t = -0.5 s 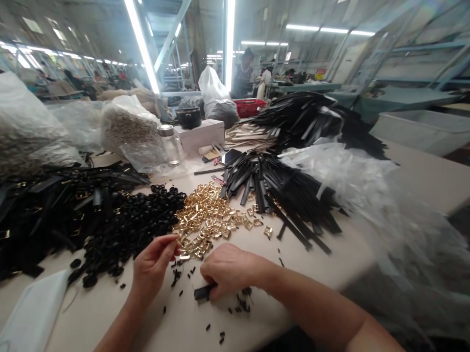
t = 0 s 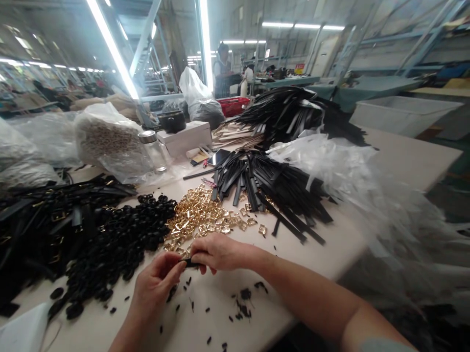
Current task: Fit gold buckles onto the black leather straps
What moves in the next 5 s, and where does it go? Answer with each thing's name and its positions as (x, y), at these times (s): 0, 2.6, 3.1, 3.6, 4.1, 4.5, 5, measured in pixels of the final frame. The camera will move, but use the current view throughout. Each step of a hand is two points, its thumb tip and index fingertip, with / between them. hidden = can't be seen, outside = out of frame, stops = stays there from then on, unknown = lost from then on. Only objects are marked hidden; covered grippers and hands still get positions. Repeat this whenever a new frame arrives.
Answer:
black leather strap: (192, 262) (183, 261) (189, 254) (195, 255) (198, 255) (196, 252) (199, 257)
right hand: (195, 261)/(194, 267) (196, 260)/(189, 255) (187, 259)/(188, 251) (184, 264)/(186, 257) (185, 263)/(189, 259) (187, 256)/(190, 253) (181, 267)/(183, 257)

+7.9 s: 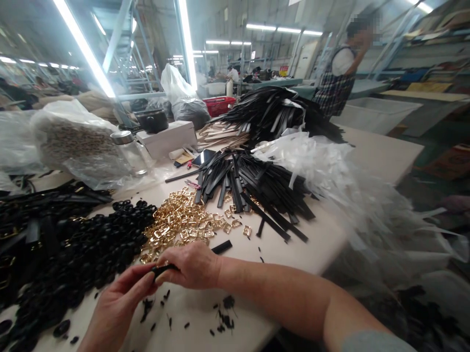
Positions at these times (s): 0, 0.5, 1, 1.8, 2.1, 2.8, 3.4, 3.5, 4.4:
black leather strap: (187, 260) (193, 260) (187, 241) (186, 243) (181, 251) (176, 263) (174, 266) (173, 266) (177, 270)
gold buckle: hidden hidden hidden hidden (149, 267) (147, 273) (158, 268) (157, 270) (162, 270)
left hand: (154, 276)/(155, 268) (158, 273)/(157, 275) (134, 266)/(135, 265) (143, 266)/(143, 262) (146, 272)/(145, 263) (146, 270)/(149, 263) (159, 272)/(158, 261) (155, 271)/(155, 262) (158, 275)/(157, 271)
right hand: (154, 281)/(160, 263) (156, 283)/(163, 270) (173, 246)/(178, 247) (172, 248)/(178, 249) (170, 256)/(171, 256) (165, 274)/(165, 279) (169, 275)/(161, 279) (168, 276)/(161, 279) (162, 282)/(176, 278)

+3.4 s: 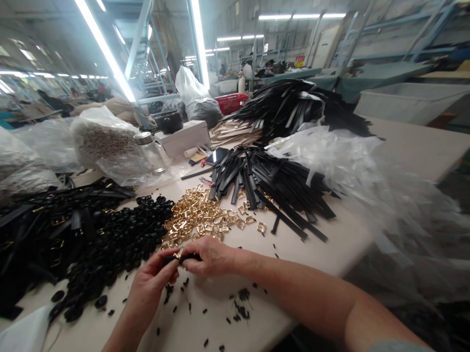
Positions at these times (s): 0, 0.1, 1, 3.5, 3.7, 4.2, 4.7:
black leather strap: (191, 257) (191, 257) (194, 261) (180, 268) (184, 263) (183, 241) (173, 227)
right hand: (187, 265)/(180, 268) (186, 266)/(179, 269) (181, 271)/(193, 268) (184, 269)/(189, 266) (184, 262)/(191, 258) (176, 276)/(181, 264) (175, 262)/(176, 256)

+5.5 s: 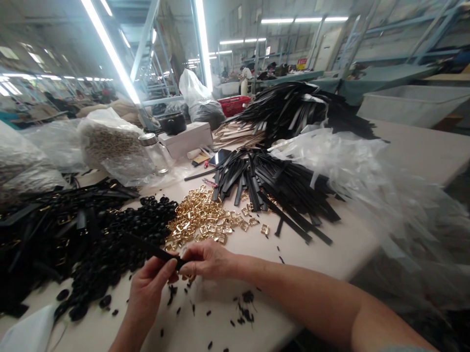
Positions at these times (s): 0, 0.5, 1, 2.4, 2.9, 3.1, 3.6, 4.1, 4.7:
black leather strap: (156, 251) (178, 221) (173, 228) hidden hidden hidden (182, 235) (172, 239) (170, 241)
gold buckle: (183, 270) hidden hidden hidden hidden hidden hidden (194, 260) (193, 260)
left hand: (177, 261)/(176, 259) (154, 251)/(152, 249) (101, 278)/(97, 278) (177, 234)/(183, 240) (194, 237)/(196, 234) (195, 239)/(194, 233) (182, 248)/(189, 247) (178, 253)/(180, 252) (179, 258)/(184, 256)
right hand: (177, 277)/(181, 272) (190, 244)/(193, 243) (192, 249)/(194, 248) unknown

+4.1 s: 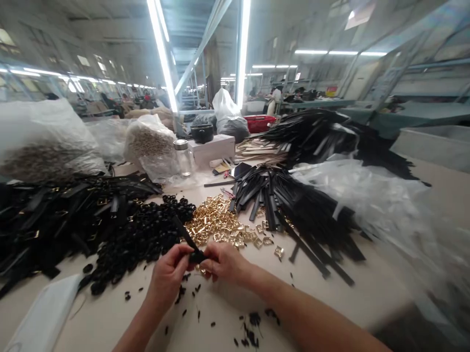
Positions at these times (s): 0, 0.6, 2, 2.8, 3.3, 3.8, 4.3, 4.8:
left hand: (192, 255)/(193, 254) (191, 260)/(196, 259) (195, 262)/(192, 254) (196, 258)/(194, 260) (202, 259)/(204, 260) (201, 259)/(207, 259) (206, 261)/(208, 260) (203, 257)/(201, 257)
right hand: (202, 267)/(202, 267) (202, 264)/(205, 264) (199, 266)/(202, 267) (208, 263)/(203, 264) (206, 259)/(205, 261) (213, 260)/(211, 264) (212, 257)/(214, 264) (208, 259)/(202, 260)

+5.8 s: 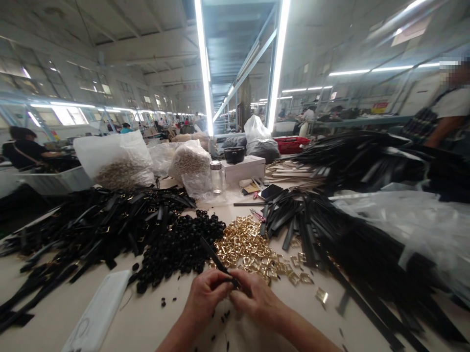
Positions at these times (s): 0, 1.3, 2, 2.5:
black leather strap: (217, 261) (205, 268) stops
left hand: (230, 284)/(233, 284) (226, 276)/(224, 274) (223, 278)/(224, 270) (222, 277)/(219, 274)

